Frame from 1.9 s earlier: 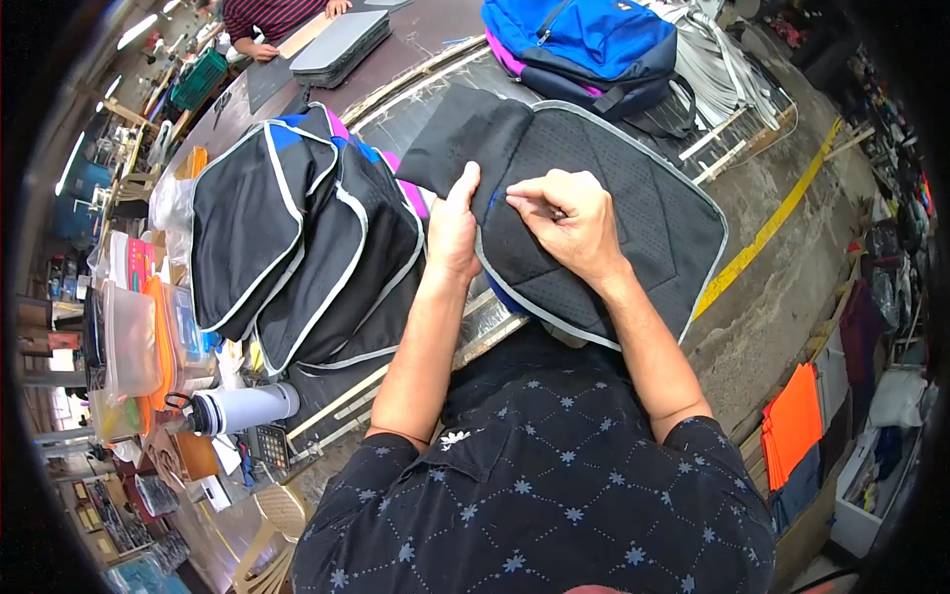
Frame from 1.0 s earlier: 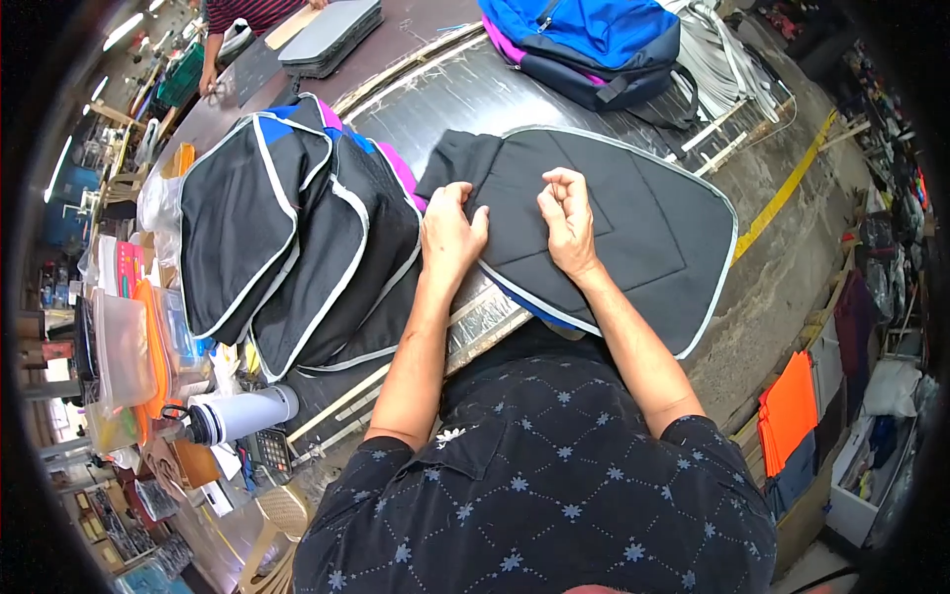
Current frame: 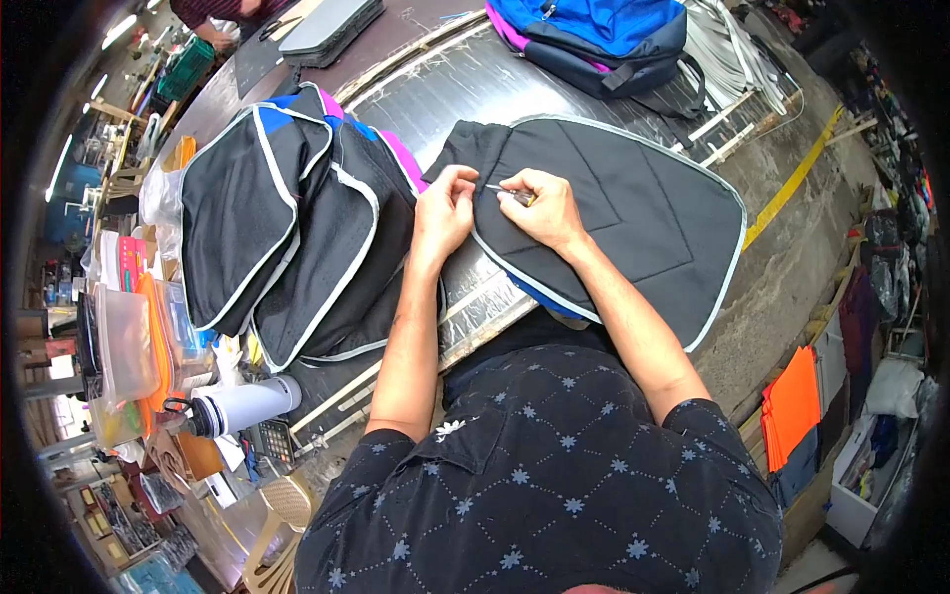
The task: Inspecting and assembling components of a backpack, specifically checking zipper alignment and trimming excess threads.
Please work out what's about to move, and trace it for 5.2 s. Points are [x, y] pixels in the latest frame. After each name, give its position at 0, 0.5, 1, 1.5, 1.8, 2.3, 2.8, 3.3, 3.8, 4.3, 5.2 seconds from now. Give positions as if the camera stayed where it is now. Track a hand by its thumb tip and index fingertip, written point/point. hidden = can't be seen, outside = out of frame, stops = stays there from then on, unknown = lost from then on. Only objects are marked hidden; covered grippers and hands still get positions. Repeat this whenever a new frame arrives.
blue and black backpack with grey-trimmed lining: [609, 226] [607, 228] [608, 227] [604, 227] [609, 225] [597, 226] [602, 225] [615, 196] [612, 168] [597, 114] [615, 112]
small metal thread snips: [514, 193] [509, 197] [507, 199] [502, 198] [604, 225] [745, 279] [743, 279] [751, 264] [759, 243] [757, 242] [718, 209]
left hand: [469, 184]/[473, 177] [470, 185]/[469, 189] [475, 185]/[475, 191] [467, 176]/[471, 183] [468, 178]/[460, 172] [459, 184]/[454, 167] [506, 253]/[508, 282] [481, 51]/[496, 51] [473, 117]/[496, 141] outside [552, 28]/[582, 31]
right hand: [501, 196]/[506, 187] [499, 201]/[504, 190] [496, 202]/[498, 191] [495, 199]/[501, 188] [528, 172]/[528, 157] [723, 260]/[744, 265] [724, 275]/[730, 271] [729, 254]/[750, 239] [737, 218]/[735, 224] [735, 223]/[737, 226] [682, 181]/[708, 168]

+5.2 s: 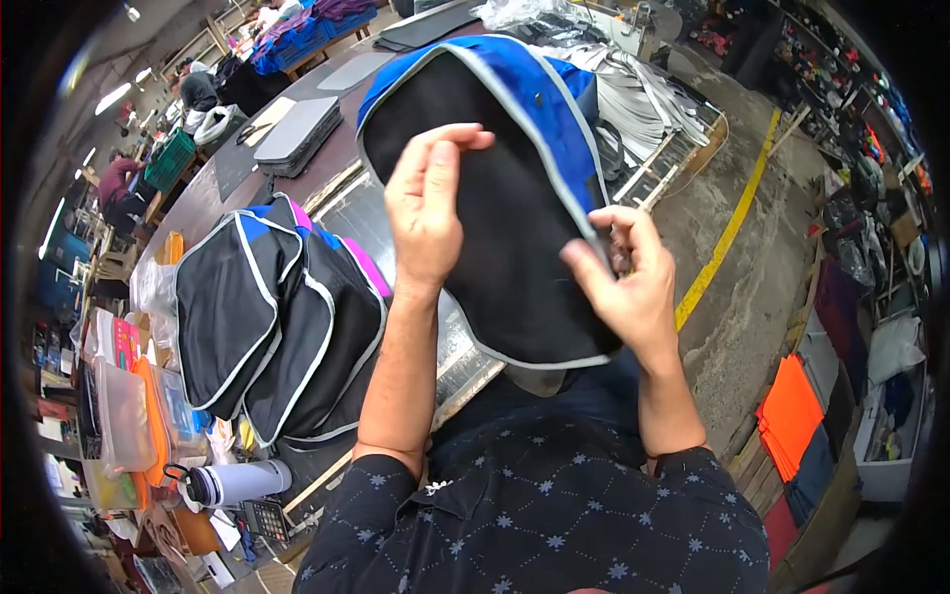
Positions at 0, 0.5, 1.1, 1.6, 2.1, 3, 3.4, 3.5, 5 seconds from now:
blue and black backpack with grey-trimmed lining: [502, 200] [530, 223] [526, 223] [526, 219] [526, 219] [526, 219] [526, 219] [526, 219] [407, 176]
small metal thread snips: [619, 255] [599, 287] [580, 314] hidden hidden hidden [730, 267] [741, 325] [587, 211]
left hand: [441, 144]/[469, 137] [425, 285]/[442, 288] [432, 278]/[441, 282] [421, 292]/[427, 293] [548, 288]/[543, 283] [612, 284]/[605, 279] [573, 274]/[573, 265] [502, 257]/[510, 238] [283, 161]/[266, 136]
right hand: [581, 241]/[603, 222] [630, 233]/[630, 226] [552, 309]/[553, 298] [622, 277]/[623, 280] [640, 258]/[628, 262] [354, 367]/[357, 367] [699, 250]/[700, 270] [727, 313]/[739, 317] [567, 210]/[584, 187]

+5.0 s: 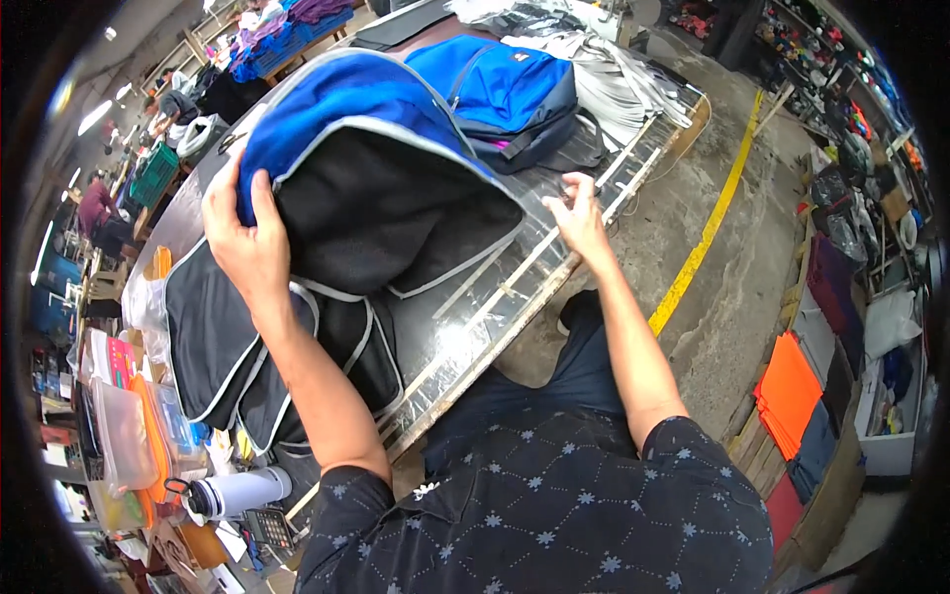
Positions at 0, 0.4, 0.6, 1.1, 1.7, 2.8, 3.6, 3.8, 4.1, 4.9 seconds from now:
blue and black backpack with grey-trimmed lining: [378, 178] [360, 189] [369, 192] [426, 241] [465, 240] [442, 246] [413, 244] [448, 246] [436, 254] [446, 280]
small metal thread snips: [566, 199] [567, 220] stops
left hand: [256, 175]/[237, 151] [245, 194]/[227, 181] [268, 203]/[254, 183] [372, 305]/[351, 268] [424, 293]/[403, 281] [350, 290]/[341, 306] [421, 335]/[399, 331] [441, 397]/[417, 383] [488, 361]/[477, 313] [484, 352]/[474, 308]
right hand: [545, 200]/[561, 175] [563, 219]/[564, 207] [553, 218]/[561, 206] [489, 178]/[466, 208] [484, 342]/[499, 324] [541, 222]/[550, 212] [510, 226]/[515, 219] [550, 137]/[547, 139] [375, 342]/[375, 323] [403, 437]/[406, 424]

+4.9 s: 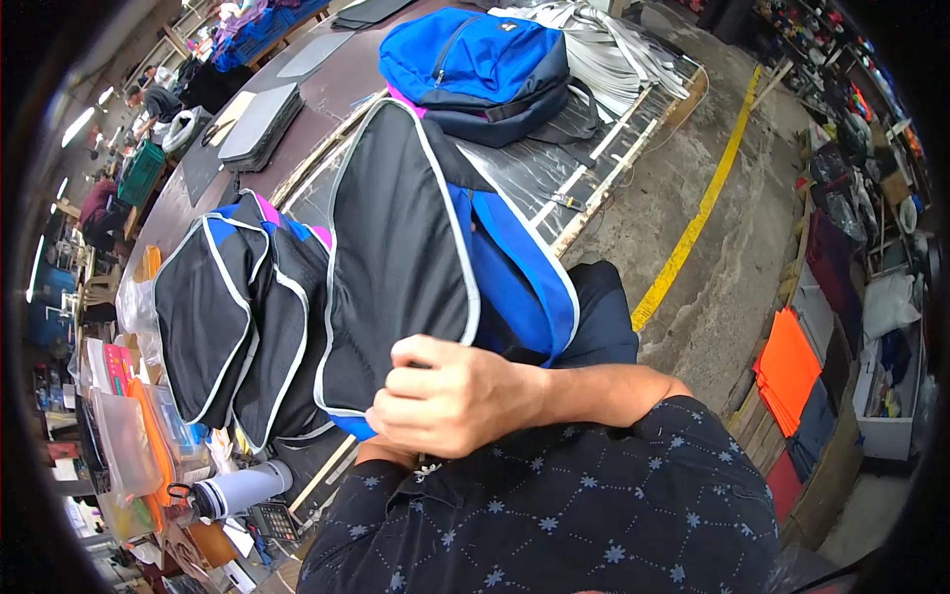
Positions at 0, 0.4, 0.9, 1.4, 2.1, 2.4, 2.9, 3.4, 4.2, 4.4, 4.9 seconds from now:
blue and black backpack with grey-trimmed lining: [438, 260] [434, 247] [465, 236] [456, 246] [437, 245] [435, 249] [447, 274] [436, 284] [492, 283] [538, 283] [451, 301]
left hand: [481, 333]/[469, 286] [472, 269]/[454, 226] [435, 377]/[414, 339] [465, 232]/[443, 194] [442, 240]/[419, 206] [417, 230]/[396, 197] [404, 253]/[383, 222] [388, 250]/[368, 224] [511, 322]/[504, 273] [575, 388]/[564, 366] [448, 401]/[442, 290]
right hand: [397, 428]/[400, 414] [566, 207]/[564, 194] [571, 172]/[564, 169] [542, 111]/[548, 72] [455, 327]/[454, 252] [477, 367]/[476, 342] [592, 247]/[575, 237] [545, 285]/[537, 284] [634, 192]/[613, 196] [549, 37]/[549, 76] [433, 121]/[439, 132]

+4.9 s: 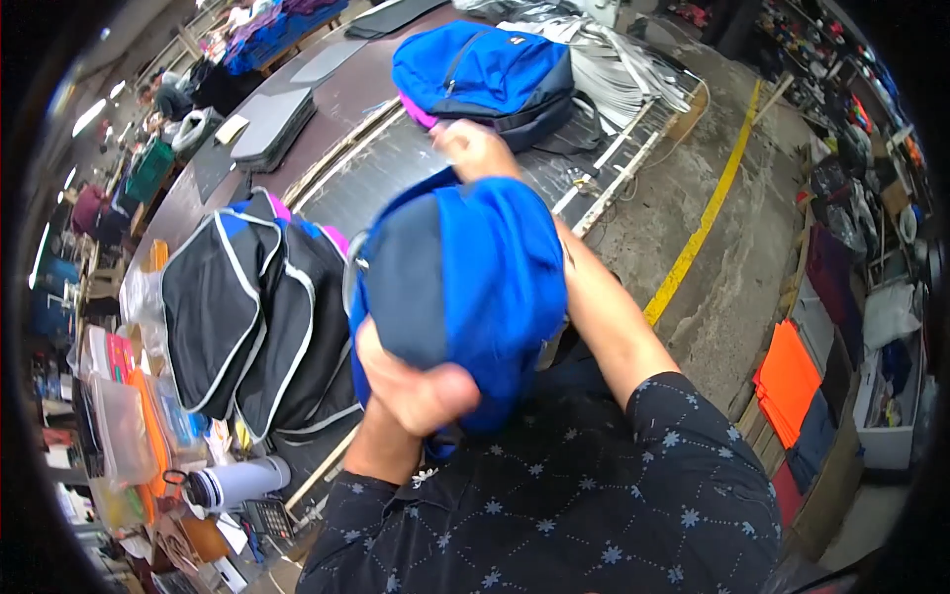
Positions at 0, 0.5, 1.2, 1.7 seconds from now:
blue and black backpack with grey-trimmed lining: [457, 297] [446, 260] [477, 263] [488, 269]
left hand: [456, 377]/[452, 276] [387, 230]/[420, 201] [402, 177]/[345, 125] [438, 186]/[444, 145]
right hand: [444, 128]/[448, 140] [491, 263]/[578, 179] [531, 204]/[501, 177] [561, 190]/[513, 185]

